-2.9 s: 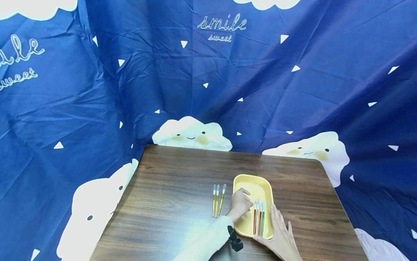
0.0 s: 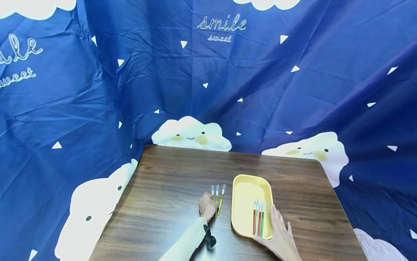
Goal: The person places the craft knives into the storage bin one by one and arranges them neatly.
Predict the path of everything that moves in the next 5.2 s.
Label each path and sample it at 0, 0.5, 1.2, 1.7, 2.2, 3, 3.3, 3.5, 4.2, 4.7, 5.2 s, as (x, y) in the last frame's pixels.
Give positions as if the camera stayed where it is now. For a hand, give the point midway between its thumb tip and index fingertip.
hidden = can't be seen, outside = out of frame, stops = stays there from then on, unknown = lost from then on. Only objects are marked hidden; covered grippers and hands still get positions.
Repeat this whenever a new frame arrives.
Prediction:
gold craft knife with clear cap: (212, 201) (216, 196) (235, 198) (249, 209) (252, 216) stops
left hand: (219, 201) (222, 197) (240, 198) (253, 207) (257, 215) (256, 215) (256, 214) (255, 210) (239, 199) (223, 198) (220, 199)

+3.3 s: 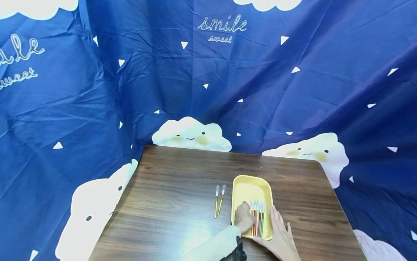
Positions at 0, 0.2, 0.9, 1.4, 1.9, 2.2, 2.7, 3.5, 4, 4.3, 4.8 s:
gold craft knife with clear cap: (216, 202) (216, 202) (216, 202) (216, 202) (216, 202) (216, 202) (216, 202) (216, 201) (221, 197) (229, 196) (244, 206)
left hand: (256, 214) (256, 210) (239, 200) (223, 198) (220, 199) (221, 201) (220, 202) (222, 202) (228, 198) (235, 197) (249, 204)

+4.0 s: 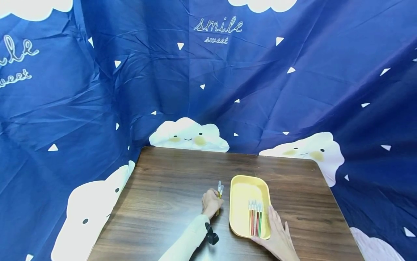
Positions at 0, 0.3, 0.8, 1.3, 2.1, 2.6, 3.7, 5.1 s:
gold craft knife with clear cap: (219, 197) (227, 196) (242, 205) (248, 214) (247, 216) stops
left hand: (226, 198) (233, 197) (247, 204) (251, 212) (250, 214) (251, 213) (244, 199) (223, 202)

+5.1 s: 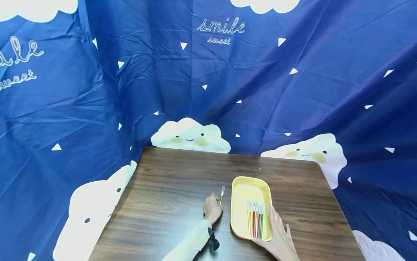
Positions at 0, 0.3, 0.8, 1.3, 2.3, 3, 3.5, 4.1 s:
gold craft knife with clear cap: (220, 202) (221, 202) (219, 202) (219, 201) (231, 197) (240, 203) (248, 212) (247, 216)
left hand: (224, 202) (224, 204) (224, 203) (224, 203) (235, 201) (244, 205) (250, 213) (251, 216)

